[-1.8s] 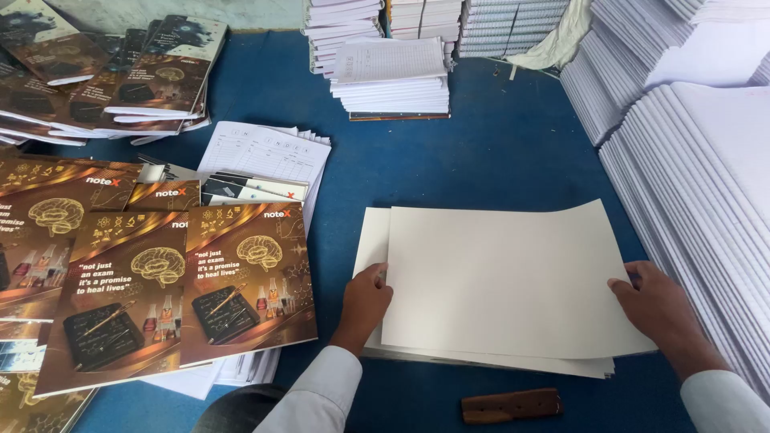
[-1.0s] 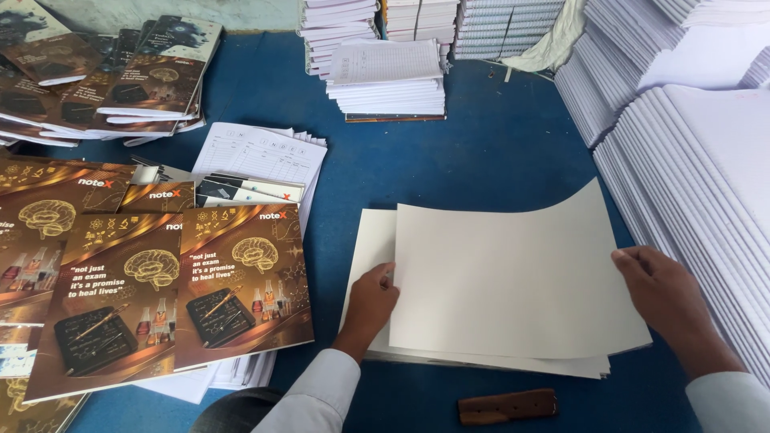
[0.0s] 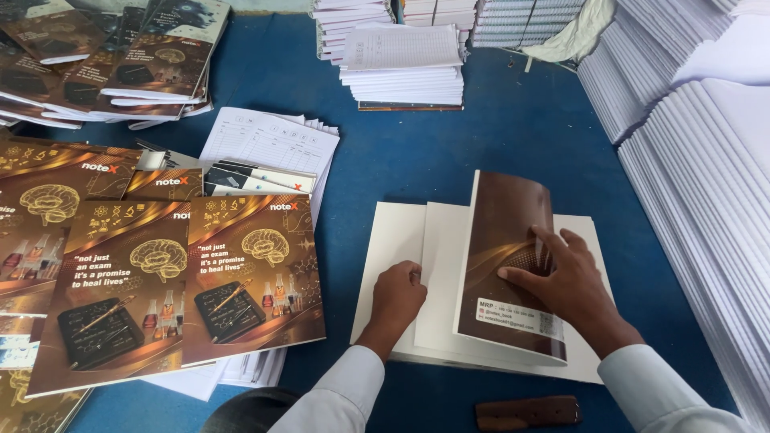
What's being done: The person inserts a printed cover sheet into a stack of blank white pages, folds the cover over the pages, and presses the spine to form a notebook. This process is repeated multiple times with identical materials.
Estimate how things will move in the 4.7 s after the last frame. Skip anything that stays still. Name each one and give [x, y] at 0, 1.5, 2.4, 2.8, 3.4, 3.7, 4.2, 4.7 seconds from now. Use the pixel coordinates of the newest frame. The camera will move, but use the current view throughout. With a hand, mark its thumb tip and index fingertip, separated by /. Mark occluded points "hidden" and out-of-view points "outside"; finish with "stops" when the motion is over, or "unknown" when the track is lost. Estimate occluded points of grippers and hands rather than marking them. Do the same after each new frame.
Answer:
brown printed notebook cover sheet: [505, 267] [479, 277] stops
dark wooden creasing block: [527, 414] [527, 414] [527, 414] [527, 414] [518, 411] [517, 408] [518, 329] [524, 243]
left hand: [416, 282]/[418, 272] [414, 278]/[420, 268] [418, 281]/[422, 269] [447, 304]/[445, 284] [458, 297]/[468, 259] [462, 291]/[469, 269] stops
right hand: [501, 276]/[535, 229] [478, 283]/[494, 244] [477, 288]/[493, 250] [479, 287]/[494, 252] [523, 417]/[525, 404] [524, 415]/[520, 401] [541, 338]/[510, 310] [546, 254]/[524, 229]

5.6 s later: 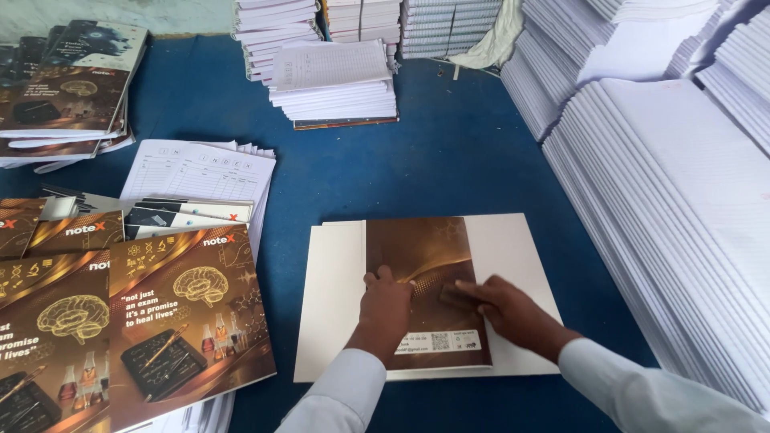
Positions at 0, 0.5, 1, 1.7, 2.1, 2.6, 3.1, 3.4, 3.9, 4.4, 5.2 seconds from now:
brown printed notebook cover sheet: [423, 291] [426, 295] [429, 297] [396, 289] [316, 277] [189, 309] [149, 324] [141, 329] [208, 318] [224, 319] [224, 319]
brown printed notebook cover sheet: [334, 295] [334, 295] [334, 295] [334, 295] [424, 301] [421, 298] [421, 296] [423, 297] [423, 298] [420, 294] [430, 298]
dark wooden creasing block: [464, 296] [483, 388] [487, 393] stops
left hand: [406, 305]/[412, 287] [404, 306]/[414, 289] [410, 307]/[414, 295] [447, 313]/[417, 259] [283, 292]/[263, 236] [125, 342]/[112, 289] [70, 373]/[53, 345] [74, 349]/[38, 347] [165, 307]/[109, 294] [307, 306]/[290, 302] [316, 311]/[305, 308]
right hand: [481, 306]/[456, 284] [497, 392]/[460, 377] [478, 322]/[491, 306] [483, 276]/[459, 294] [485, 304]/[500, 295] [504, 321]/[546, 323] [508, 321]/[547, 323] [508, 319]/[543, 322] [508, 320]/[555, 312] [508, 318]/[546, 316] [518, 309]/[554, 308]

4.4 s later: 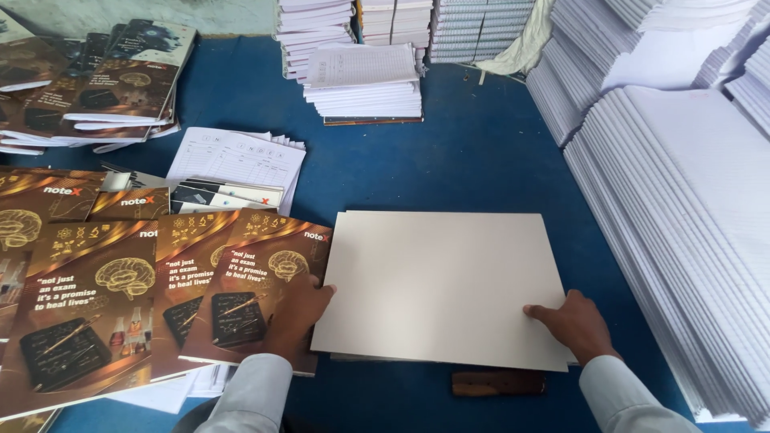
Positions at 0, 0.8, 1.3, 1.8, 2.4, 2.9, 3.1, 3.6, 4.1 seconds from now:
brown printed notebook cover sheet: [439, 286] [447, 289] [446, 288] [471, 281] [466, 275] [442, 261] [432, 262] [421, 274] [418, 276]
left hand: [334, 288]/[318, 284] [343, 291]/[332, 288] [339, 280]/[340, 276] [369, 282]/[362, 273] [374, 282]/[367, 266] [375, 282]/[366, 270] [374, 284]/[368, 269] [367, 280]/[372, 273] [380, 284]/[373, 279]
right hand: [525, 311]/[563, 312] [535, 303]/[572, 305] [546, 290]/[575, 299] [573, 295]/[594, 306] [553, 242]/[566, 271] [451, 264]/[451, 262] [437, 276]/[449, 241] [417, 294]/[440, 239] [411, 293]/[438, 242]

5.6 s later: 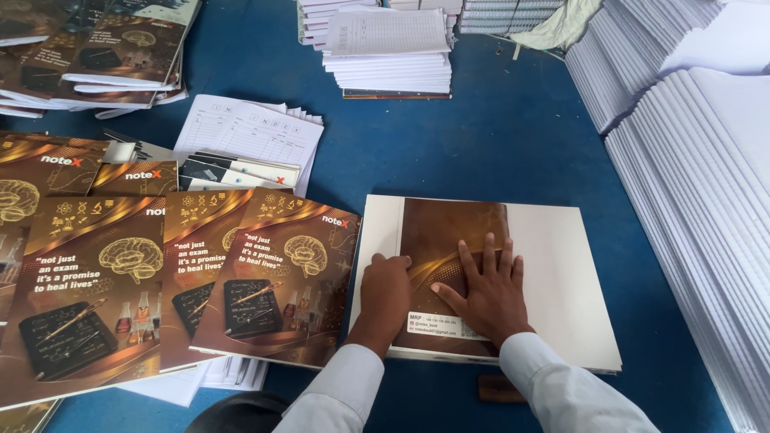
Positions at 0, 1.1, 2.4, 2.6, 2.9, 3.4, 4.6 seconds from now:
dark wooden creasing block: [505, 390] [515, 385] [489, 228] [488, 205] [484, 205] [496, 311] [510, 381]
left hand: [402, 274]/[404, 256] [430, 303]/[410, 272] [421, 283]/[432, 248] [421, 281]/[432, 246] [424, 297]/[433, 246] [430, 275]/[434, 248] [471, 293]/[459, 265]
right hand: [434, 288]/[463, 243] [534, 407]/[529, 381] [501, 235]/[493, 212] [498, 208]/[493, 187] [499, 210]/[492, 190] [518, 321]/[501, 299] [515, 300]/[517, 306]

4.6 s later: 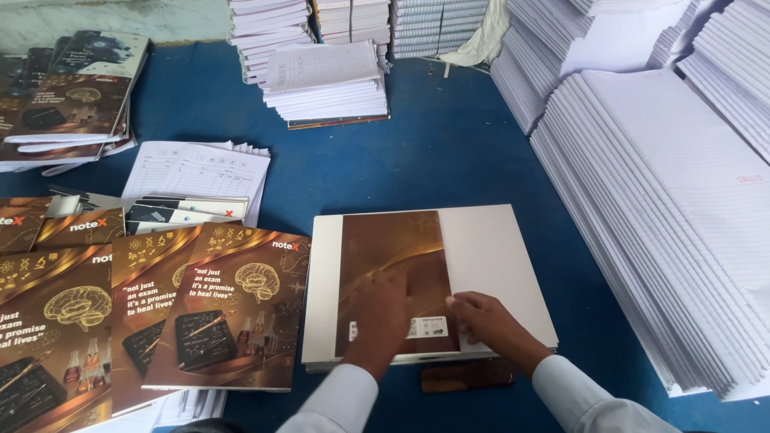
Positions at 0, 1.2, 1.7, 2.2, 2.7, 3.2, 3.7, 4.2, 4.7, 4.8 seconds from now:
brown printed notebook cover sheet: [396, 283] [244, 264] [226, 300] stops
brown printed notebook cover sheet: [493, 262] [493, 262] [493, 262] [493, 262] [493, 262] [414, 284] [417, 284] [442, 277] [419, 272] [419, 269]
left hand: [411, 297]/[399, 273] [206, 298]/[198, 252] [183, 318]/[157, 281] [309, 295]/[302, 280] [273, 329]/[269, 293] [309, 305]/[302, 296] [315, 291]/[314, 286] [331, 291]/[331, 286] [348, 289]/[350, 287] [349, 287]/[347, 275]
right hand: [450, 298]/[459, 305] [481, 307]/[526, 290] [484, 308]/[534, 300] [483, 306]/[529, 289] [484, 305]/[529, 290] [486, 300]/[531, 295] [494, 289]/[530, 295] [552, 268]/[561, 275] [481, 241]/[483, 239] [450, 246]/[448, 243]

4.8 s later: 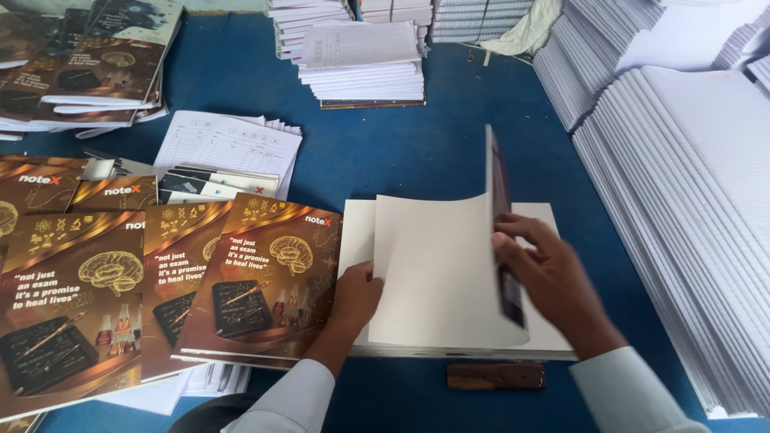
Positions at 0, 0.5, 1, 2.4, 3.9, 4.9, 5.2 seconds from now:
brown printed notebook cover sheet: [463, 265] [451, 249] [435, 261] [429, 270] stops
dark wooden creasing block: [494, 376] [494, 376] [494, 376] [494, 376] [476, 376] [469, 318] [466, 316]
left hand: [382, 276]/[380, 263] [379, 282]/[372, 262] [373, 276]/[376, 267] [376, 277]/[374, 267] [424, 299]/[426, 254] [423, 297]/[425, 263] [419, 298]/[426, 262]
right hand: [502, 243]/[497, 239] [447, 265]/[444, 229] [420, 279]/[449, 219] [411, 284]/[440, 233] [479, 379]/[485, 373] [491, 322]/[466, 301] [484, 322]/[469, 299]

